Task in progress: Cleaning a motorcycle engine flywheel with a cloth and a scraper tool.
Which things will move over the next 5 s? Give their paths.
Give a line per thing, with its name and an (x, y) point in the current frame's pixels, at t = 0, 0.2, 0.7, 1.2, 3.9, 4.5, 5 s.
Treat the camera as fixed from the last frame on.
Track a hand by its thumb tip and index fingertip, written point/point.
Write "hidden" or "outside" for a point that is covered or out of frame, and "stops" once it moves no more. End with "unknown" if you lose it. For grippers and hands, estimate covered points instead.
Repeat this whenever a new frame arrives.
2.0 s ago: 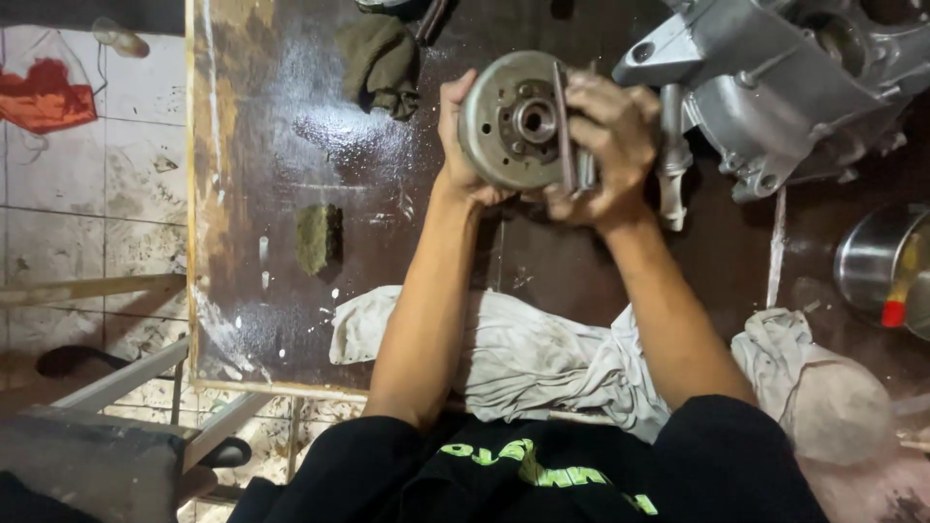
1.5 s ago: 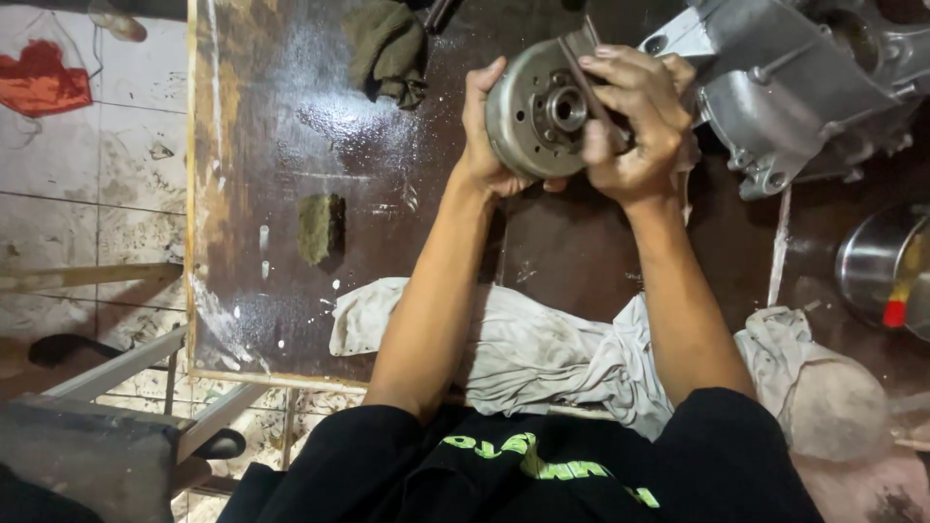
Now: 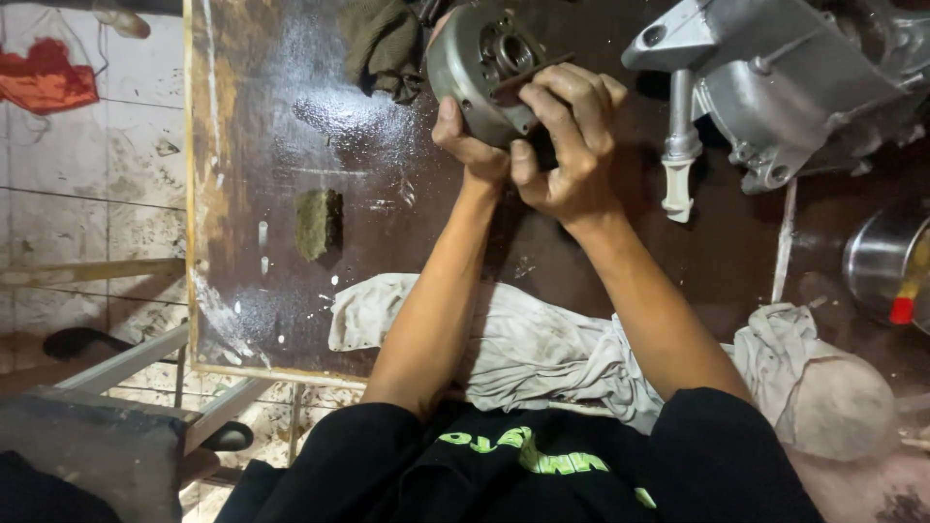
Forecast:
round metal flywheel: (488, 67) (473, 70) (490, 80) (513, 86) (510, 85) stops
flat brown and grey scraper: (532, 84) (516, 81) (539, 97) (556, 98) hidden (548, 108) (544, 99)
left hand: (446, 106)/(464, 33) (416, 101)/(457, 51) (422, 66)/(498, 49) (443, 65)/(526, 53) (433, 57)/(555, 44) (431, 65)/(528, 63) (425, 76)/(500, 52)
right hand: (512, 138)/(527, 92) (499, 162)/(512, 103) (518, 189)/(532, 109) (527, 154)/(555, 95) unknown

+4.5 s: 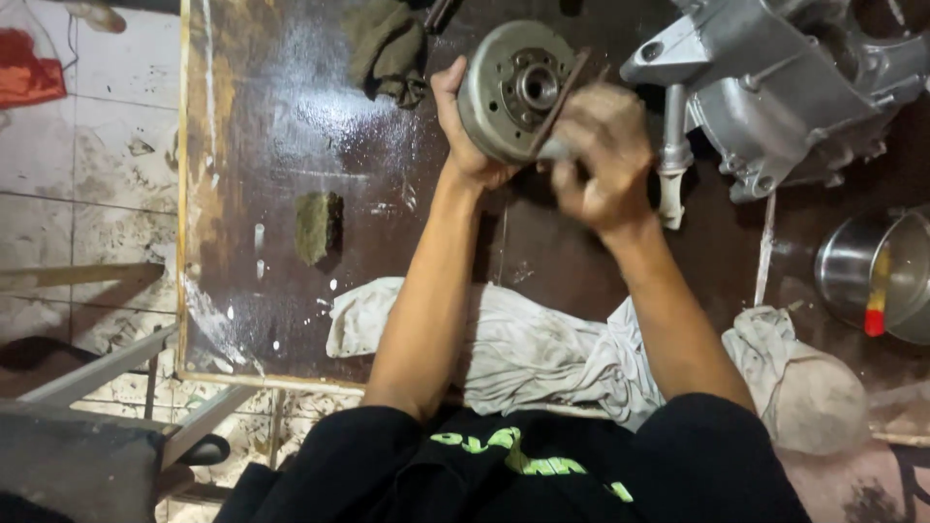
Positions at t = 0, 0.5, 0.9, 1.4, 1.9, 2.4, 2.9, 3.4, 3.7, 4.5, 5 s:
round metal flywheel: (522, 92) (512, 88) (515, 91) (521, 99) (518, 114) (522, 101) (513, 81) (465, 92) (459, 90) (514, 99) (536, 99)
flat brown and grey scraper: (564, 110) (561, 102) (575, 94) (551, 133) (546, 149) (538, 150) (556, 105) (541, 114) (529, 117) (559, 120) (557, 83)
left hand: (446, 66)/(542, 68) (436, 77)/(511, 56) (451, 104)/(505, 38) (448, 75)/(526, 55) (447, 82)/(527, 70) (452, 70)/(526, 59) (474, 114)/(494, 30) (473, 156)/(489, 99) (456, 151)/(489, 104) (453, 47)/(562, 52) (482, 59)/(570, 68)
right hand: (553, 151)/(563, 121) (552, 147)/(556, 116) (575, 133)/(574, 110) (549, 181)/(555, 143) (550, 186)/(552, 146) (553, 179)/(552, 152) (561, 123)/(563, 108) (552, 142)/(551, 122) (547, 147)/(543, 126) (572, 159)/(559, 120) (561, 116)/(563, 77)

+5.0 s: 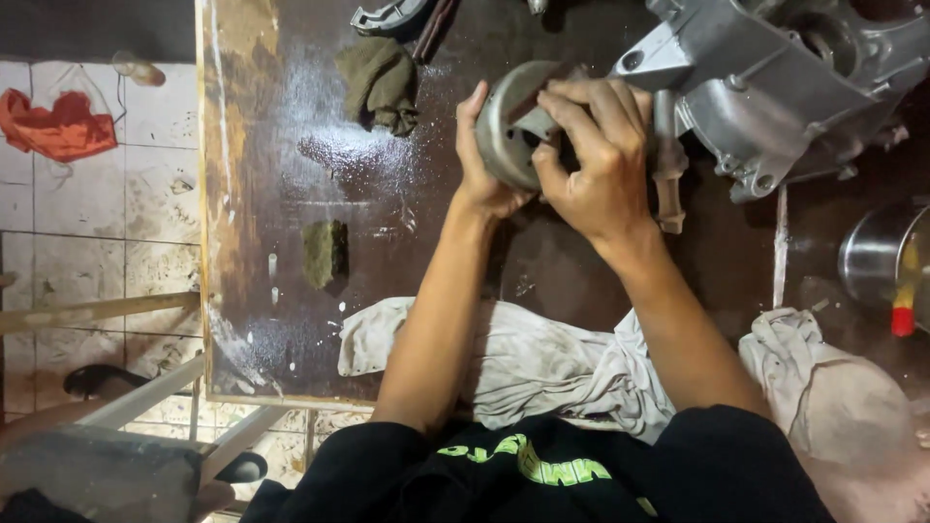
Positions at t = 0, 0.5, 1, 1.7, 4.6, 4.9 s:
flat brown and grey scraper: (539, 110) (583, 124) (580, 116) (599, 86) hidden (548, 164)
left hand: (474, 94)/(556, 94) (477, 101)/(558, 57) (473, 104)/(545, 53) (450, 98)/(533, 37) (448, 90)/(558, 55) (468, 89)/(563, 67)
right hand: (546, 140)/(545, 104) (572, 121)/(571, 107) (569, 117)/(564, 97) (602, 95)/(605, 80) (751, 167)/(763, 157) (577, 168)/(572, 144)

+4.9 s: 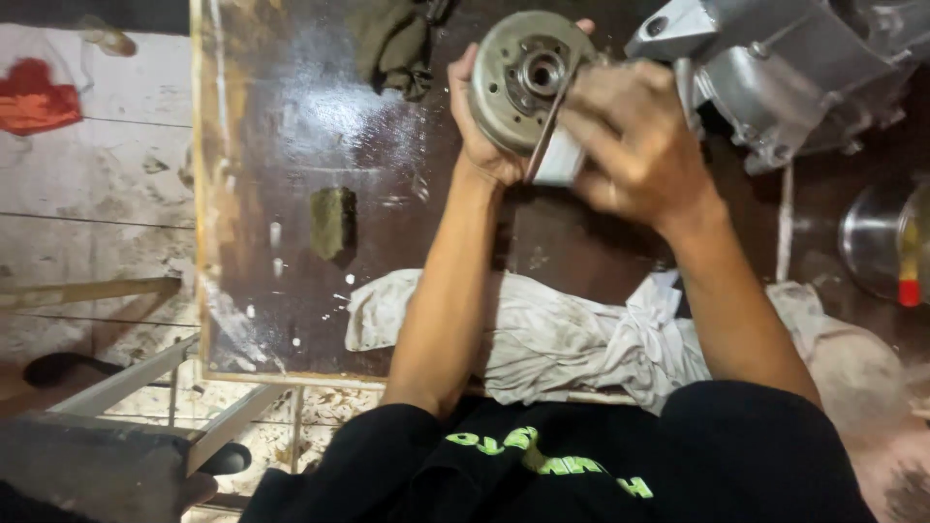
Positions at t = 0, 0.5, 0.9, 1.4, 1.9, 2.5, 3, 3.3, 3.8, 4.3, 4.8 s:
round metal flywheel: (535, 81) (536, 88) (540, 85) (537, 97) (551, 103) (559, 83) (513, 73) (505, 81) (491, 84) (491, 77) (486, 76)
flat brown and grey scraper: (558, 131) (567, 132) (588, 74) (550, 84) (564, 118) (606, 84) (521, 93) (531, 108) (524, 115) (547, 80) (540, 87)
left hand: (472, 46)/(573, 26) (473, 50)/(567, 43) (469, 48)/(569, 47) (479, 65)/(552, 62) (493, 67)/(573, 71) (494, 68)/(568, 42) (493, 108)/(500, 17) (501, 130)/(472, 29) (470, 121)/(457, 28) (465, 110)/(463, 26) (452, 109)/(462, 25)
right hand: (589, 136)/(585, 110) (556, 190)/(577, 107) (572, 127)/(582, 95) (541, 141)/(544, 89) (534, 161)/(561, 114) (597, 86)/(601, 77) (552, 117)/(555, 90) (559, 124)/(558, 97) (549, 124)/(551, 97) (565, 106)/(559, 78) (528, 131)/(542, 86)

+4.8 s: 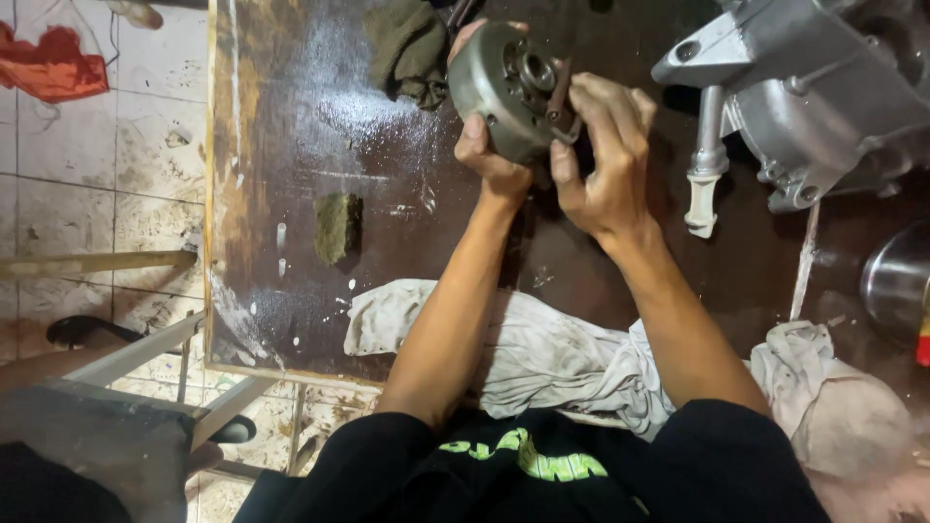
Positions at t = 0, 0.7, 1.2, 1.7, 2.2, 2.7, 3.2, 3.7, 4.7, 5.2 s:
round metal flywheel: (509, 89) (537, 102) (534, 92) (521, 97) (550, 140) (534, 121) (546, 116) (536, 108) (517, 113) (509, 116)
flat brown and grey scraper: (562, 105) (565, 160) (576, 154) (585, 108) (580, 128) (559, 125) (592, 103) (593, 79) (589, 106) (574, 130)
left hand: (471, 122)/(489, 34) (464, 73)/(558, 53) (459, 68)/(565, 63) (448, 52)/(587, 56) (501, 82)/(583, 91) (472, 78)/(551, 93) (488, 75)/(575, 78) (466, 74)/(553, 66) (443, 84)/(548, 69) (429, 88)/(543, 66)
right hand: (546, 149)/(565, 103) (544, 209)/(571, 119) (542, 203)/(571, 148) (579, 161)/(583, 114) (552, 220)/(577, 138) (525, 217)/(554, 138) (566, 154)/(594, 108) (544, 169)/(575, 98) (541, 216)/(567, 129) (544, 196)/(559, 147)

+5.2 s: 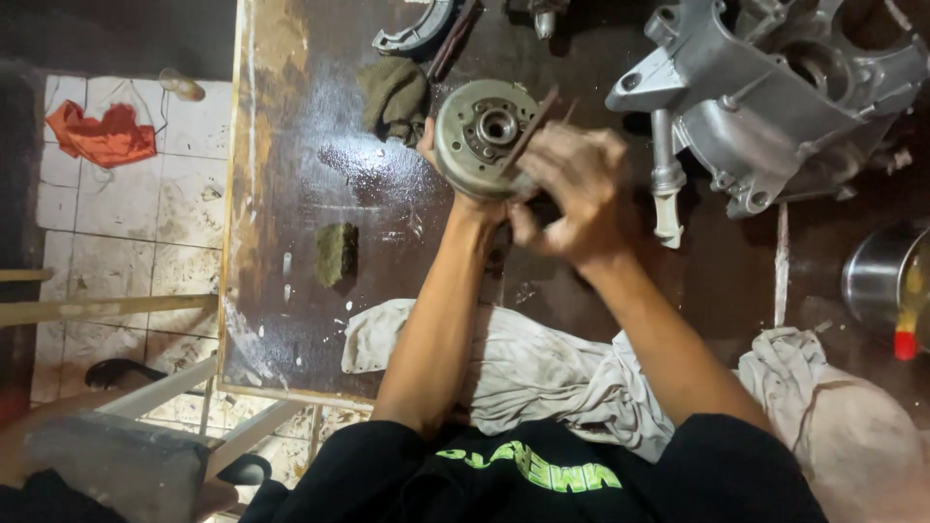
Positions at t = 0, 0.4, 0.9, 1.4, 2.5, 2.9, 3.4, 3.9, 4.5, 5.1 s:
round metal flywheel: (490, 138) (509, 138) (507, 130) (498, 134) (497, 104) (506, 106) (507, 108) (514, 98) (538, 109) (507, 98)
flat brown and grey scraper: (533, 138) (554, 130) (555, 119) (549, 122) (534, 105) (512, 154) (548, 102) (581, 86) outside hidden
left hand: (419, 120)/(515, 94) (447, 107)/(542, 105) (433, 116)/(517, 96) (421, 124)/(523, 91) (436, 121)/(521, 66) (435, 118)/(523, 69) (446, 105)/(559, 80) (435, 79)/(563, 72) (463, 77)/(579, 74) (428, 66)/(565, 64)
right hand: (512, 196)/(525, 155) (522, 203)/(543, 153) (515, 197)/(543, 147) (528, 200)/(537, 143) (543, 160)/(541, 116) (526, 190)/(526, 135) (532, 167)/(551, 102) (582, 120)/(594, 81) outside outside

